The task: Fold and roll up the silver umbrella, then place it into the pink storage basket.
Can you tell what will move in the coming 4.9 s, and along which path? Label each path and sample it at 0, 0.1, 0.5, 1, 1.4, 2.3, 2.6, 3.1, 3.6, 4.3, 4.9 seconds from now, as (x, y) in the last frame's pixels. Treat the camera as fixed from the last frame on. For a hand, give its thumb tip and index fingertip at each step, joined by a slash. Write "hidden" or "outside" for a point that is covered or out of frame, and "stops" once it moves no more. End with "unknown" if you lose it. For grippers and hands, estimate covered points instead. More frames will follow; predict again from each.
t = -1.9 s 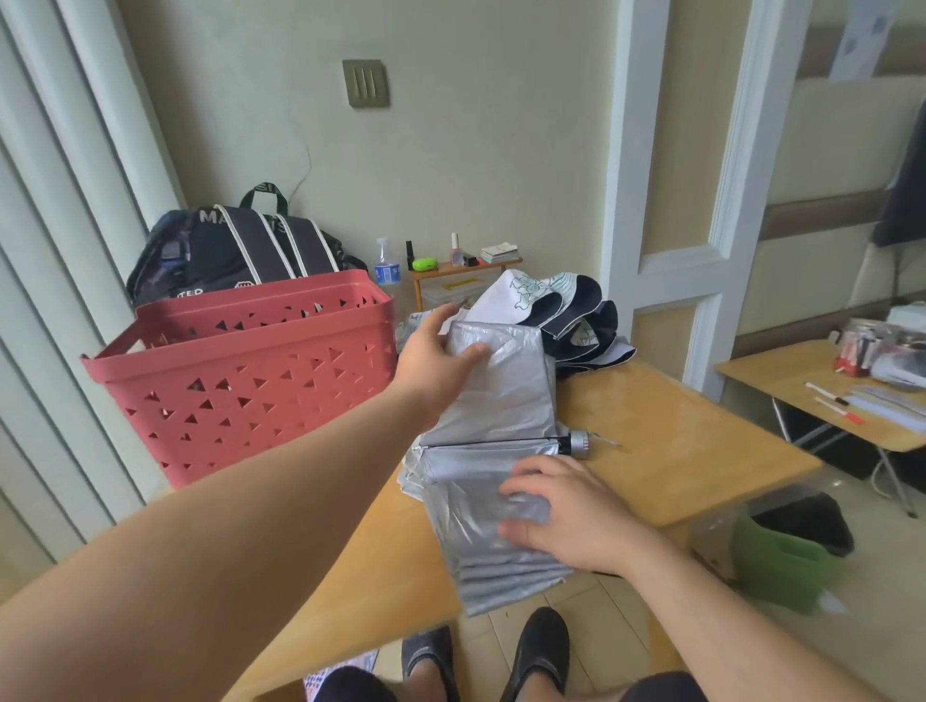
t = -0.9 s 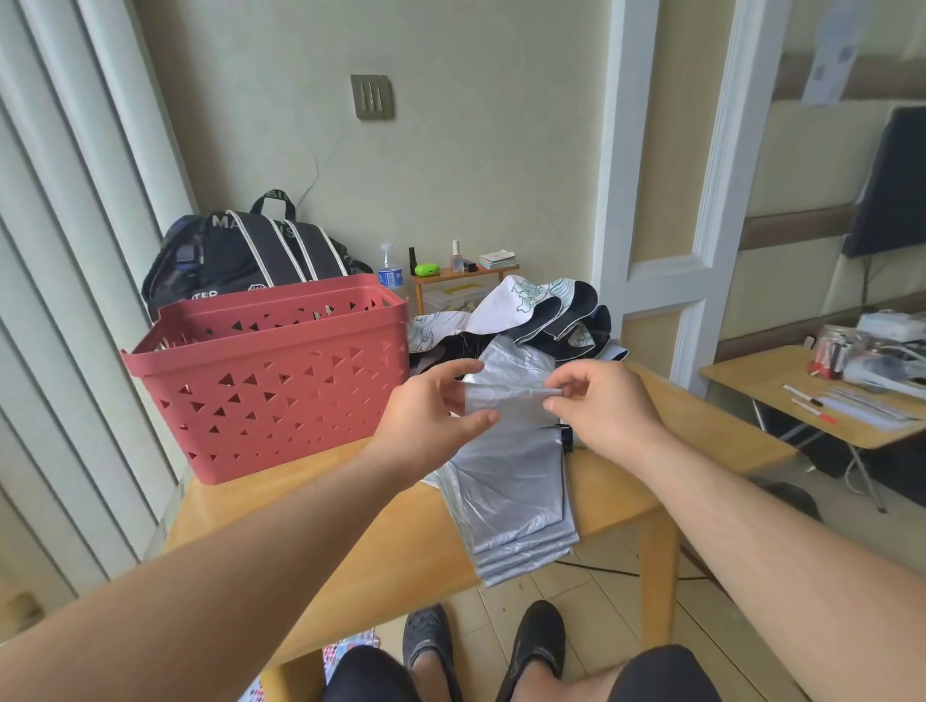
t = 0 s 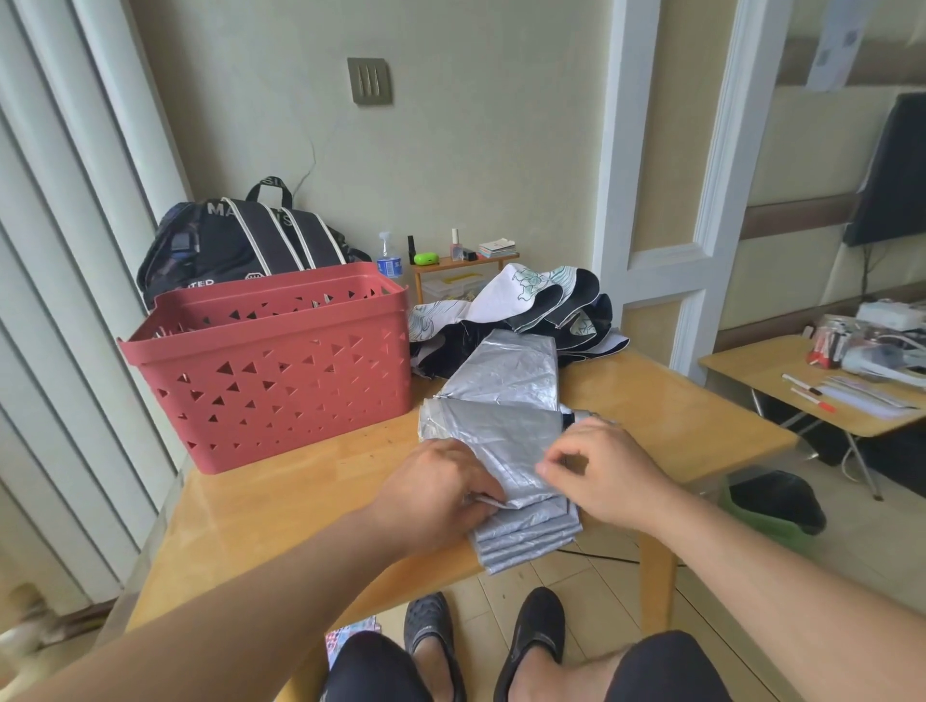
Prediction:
left hand: (496, 506)/(507, 500) (501, 510)/(511, 505) (514, 485)/(512, 485) (513, 505)/(501, 445) (513, 530)/(481, 448) (514, 523)/(495, 453) (517, 526)/(500, 453) (489, 378)/(449, 355) (499, 347)/(475, 307) (495, 374)/(487, 344) (485, 402)/(482, 396)
right hand: (538, 469)/(547, 481) (532, 433)/(527, 441) (518, 461)/(519, 461) (517, 461)/(518, 455) (533, 476)/(535, 450) (515, 504)/(517, 445) (522, 465)/(529, 465) (528, 475)/(518, 461) (522, 480)/(524, 458) (537, 387)/(531, 334) (533, 405)/(528, 365)

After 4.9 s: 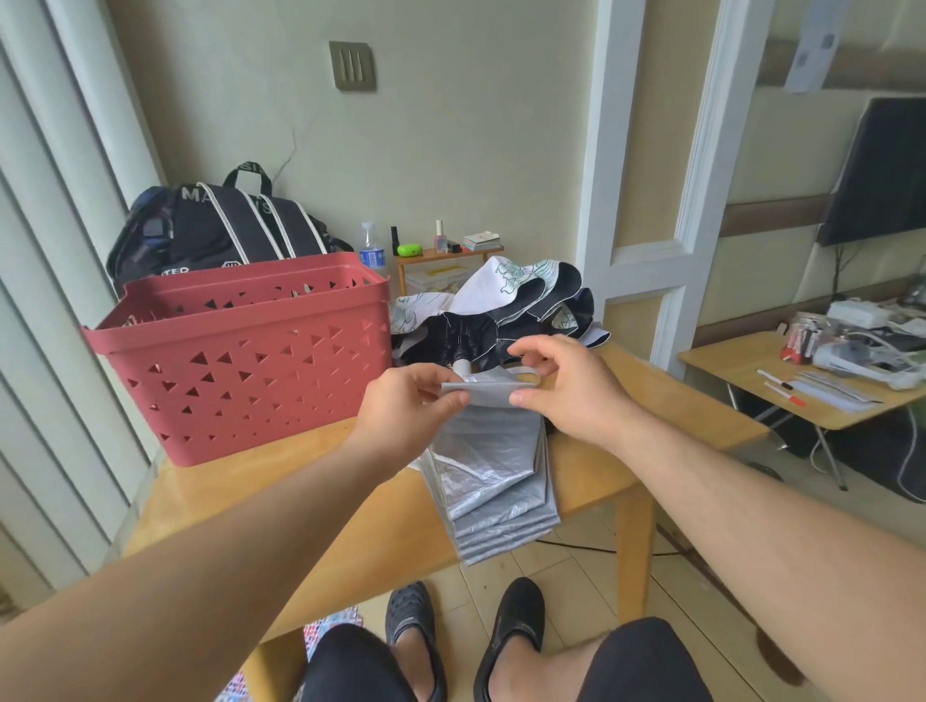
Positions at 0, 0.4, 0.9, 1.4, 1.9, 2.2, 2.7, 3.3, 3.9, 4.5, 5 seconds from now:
silver folding umbrella: (489, 446) (492, 455) (486, 447) (486, 452) (486, 451) (488, 451) (488, 452) (488, 453) (488, 452) (470, 456) (472, 441)
left hand: (466, 394)/(463, 388) (472, 452)/(466, 404) (470, 493)/(474, 482) (490, 446)/(491, 437) (491, 510)/(471, 443) (489, 501)/(467, 454) (506, 375)/(487, 336) (483, 411)/(506, 358) (502, 355)/(506, 344) (499, 343)/(497, 332) (466, 320)/(460, 302)
right hand: (514, 397)/(509, 357) (521, 427)/(519, 421) (508, 475)/(533, 492) (488, 466)/(486, 446) (507, 457)/(527, 461) (505, 474)/(513, 453) (506, 466)/(502, 451) (507, 478)/(505, 457) (535, 407)/(560, 375) (473, 455)/(481, 421) (491, 450)/(480, 418)

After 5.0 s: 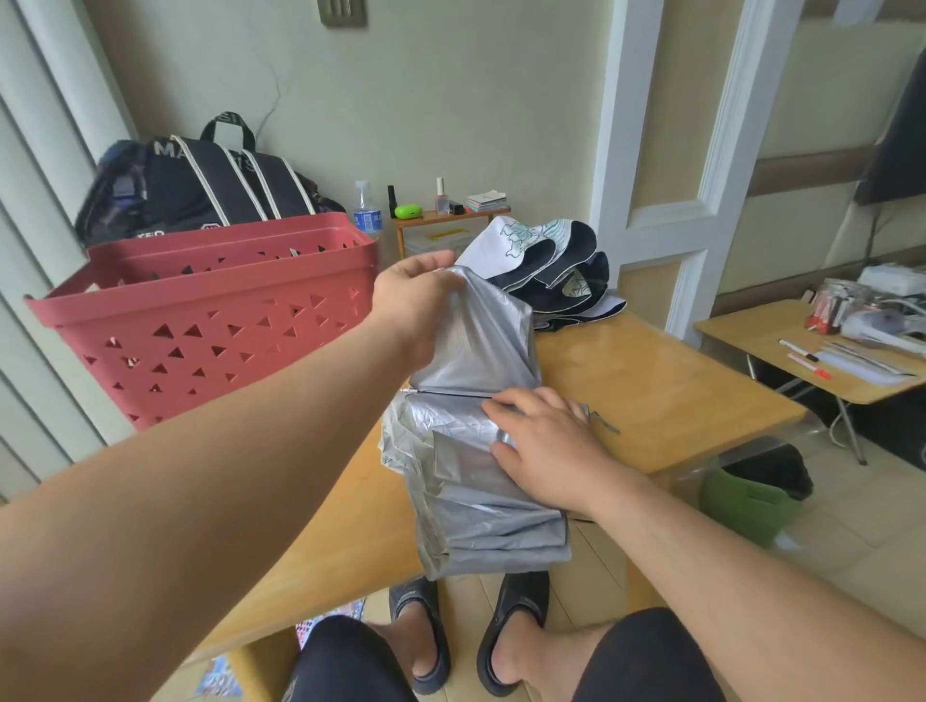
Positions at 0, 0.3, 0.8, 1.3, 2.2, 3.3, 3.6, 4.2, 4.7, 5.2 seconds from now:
silver folding umbrella: (470, 423) (473, 426) (483, 430) (480, 432) (481, 458) (477, 446) (480, 444) (480, 463) (496, 466) (490, 458)
left hand: (464, 287)/(457, 266) (484, 311)/(465, 290) (459, 323)/(456, 304) (450, 303)/(439, 276) (450, 483)/(444, 477) (431, 468)/(431, 469) (458, 480)/(461, 478) (468, 477)/(474, 475) (487, 514)/(486, 505) (475, 452)/(461, 415)
right hand: (492, 433)/(481, 397) (507, 402)/(506, 392) (516, 314)/(530, 308) (518, 336)/(518, 304) (538, 475)/(519, 473) (499, 518)/(469, 523) (475, 537)/(476, 536) (501, 640)/(494, 632) (481, 419)/(477, 386) (481, 446)/(513, 418)

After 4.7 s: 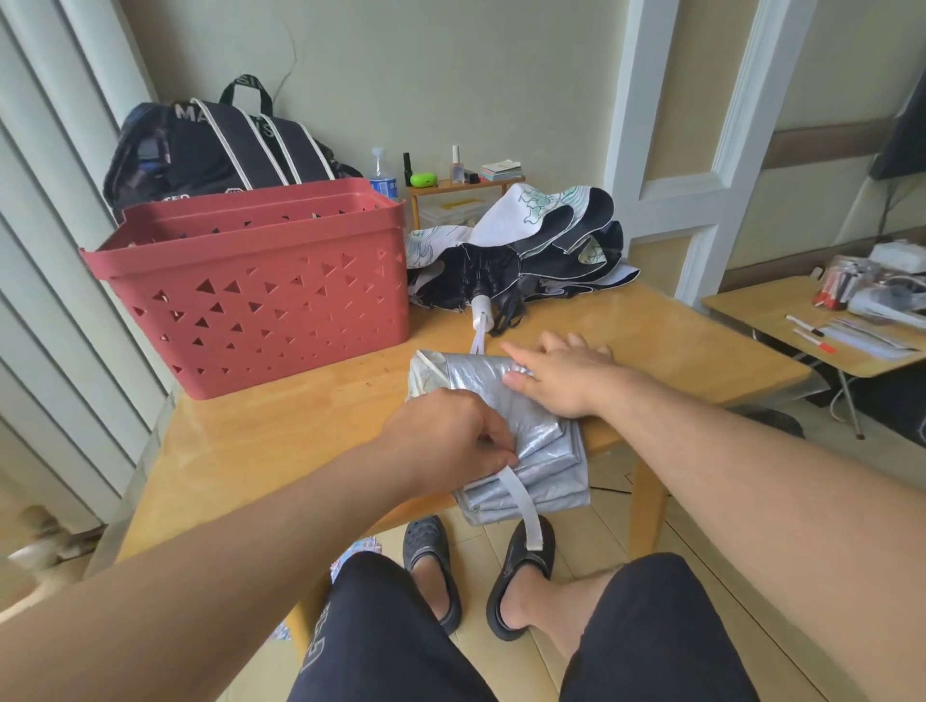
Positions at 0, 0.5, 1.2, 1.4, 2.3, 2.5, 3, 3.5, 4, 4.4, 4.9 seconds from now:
silver folding umbrella: (518, 417) (510, 412) (506, 382) (501, 335) (467, 267) (477, 268) (485, 255) (501, 286) (503, 255) (499, 280) (496, 287)
left hand: (512, 456)/(510, 449) (497, 406)/(482, 373) (490, 380)/(458, 351) (479, 347)/(454, 303) (405, 291)/(374, 262) (424, 300)/(391, 265) (464, 297)/(480, 201) (434, 304)/(430, 275) (425, 310)/(404, 283) (427, 330)/(409, 292) (457, 304)/(443, 275)
right hand: (503, 374)/(498, 345) (503, 400)/(531, 376) (505, 387)/(566, 352) (503, 353)/(572, 305) (482, 267)/(464, 132) (475, 278)/(520, 211) (519, 253)/(546, 243) (524, 320)/(592, 294) (557, 246)/(592, 218) (577, 280)/(596, 277) (567, 310)/(591, 318)

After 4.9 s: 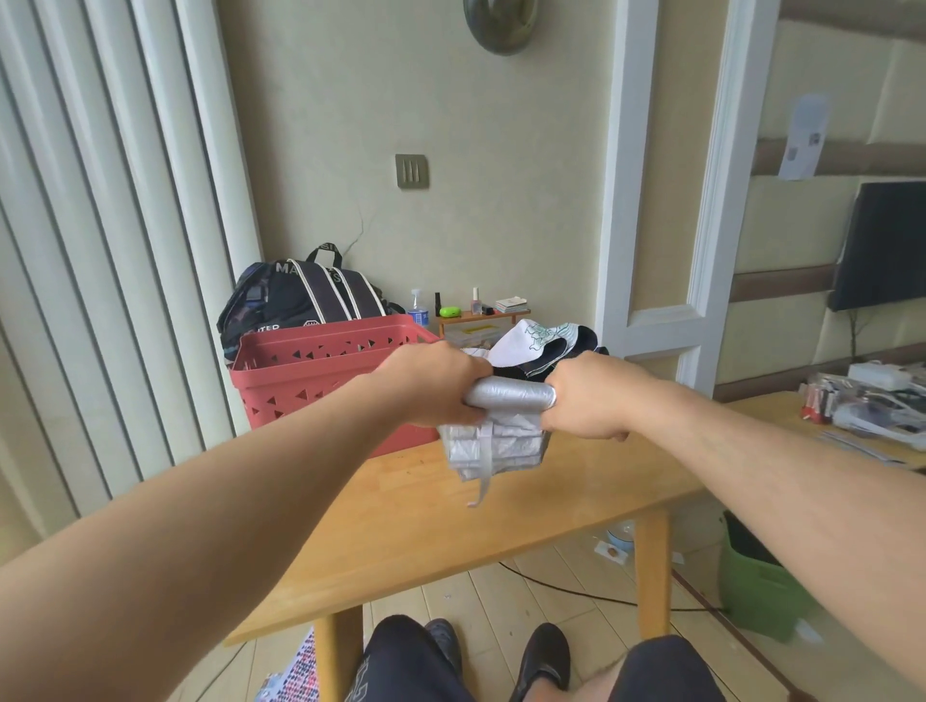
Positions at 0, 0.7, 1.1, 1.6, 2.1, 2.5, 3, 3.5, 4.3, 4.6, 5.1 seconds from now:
left hand: (485, 410)/(476, 391) (473, 410)/(452, 399) (474, 417)/(462, 406) (484, 411)/(469, 392) (483, 412)/(453, 406) (478, 442)/(454, 431) (485, 419)/(461, 402) (475, 421)/(459, 407) (482, 401)/(468, 381) (480, 399)/(480, 388) (484, 432)/(474, 424)
right hand: (554, 415)/(569, 420) (498, 406)/(519, 373) (538, 389)/(543, 376) (549, 431)/(567, 420) (523, 403)/(526, 375) (530, 407)/(543, 400) (537, 440)/(562, 424) (515, 419)/(526, 389) (517, 415)/(542, 408) (517, 435)/(548, 418) (530, 408)/(547, 398)

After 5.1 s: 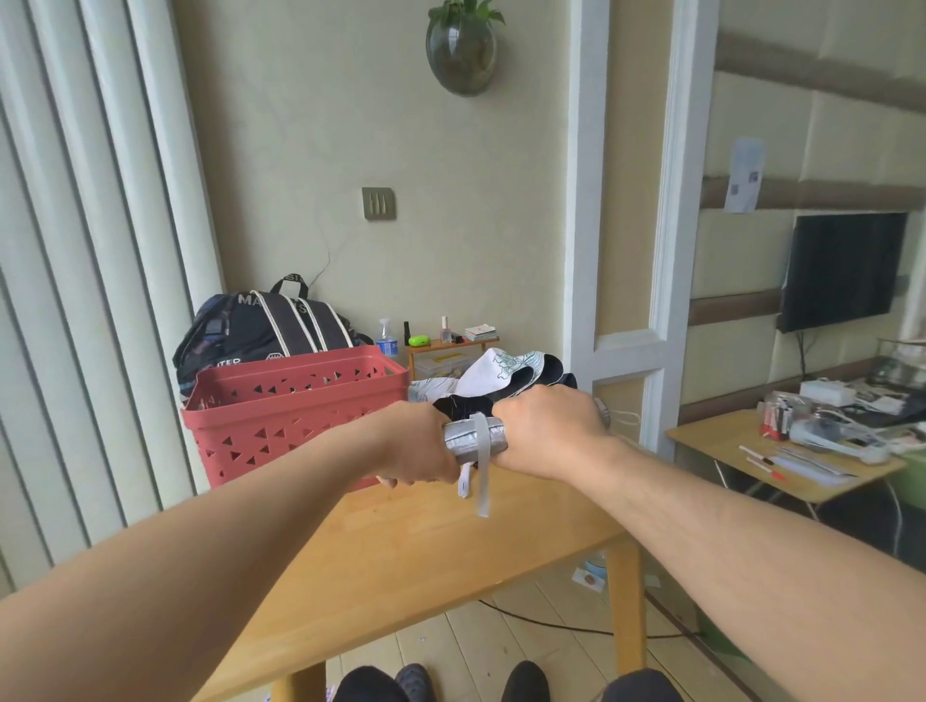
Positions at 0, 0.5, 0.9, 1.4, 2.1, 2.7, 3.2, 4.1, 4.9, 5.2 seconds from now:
silver folding umbrella: (480, 436) (469, 426) (477, 396) (468, 385) (470, 430) (478, 445) (477, 453) (466, 364) (477, 374) (496, 387)
left hand: (449, 470)/(439, 461) (437, 437)/(440, 399) (456, 483)/(486, 438) (462, 445)/(474, 450) (454, 431)/(455, 437) (458, 430)/(453, 429) (463, 433)/(446, 426) (467, 332)/(471, 342) (479, 346)/(483, 357) (498, 357)/(504, 370)
right hand: (495, 443)/(512, 432) (497, 436)/(506, 420) (503, 394)/(498, 379) (495, 415)/(509, 409) (469, 426)/(454, 413) (479, 432)/(461, 444) (478, 438)/(458, 449) (473, 421)/(473, 409) (479, 418)/(478, 425) (519, 399)/(489, 417)

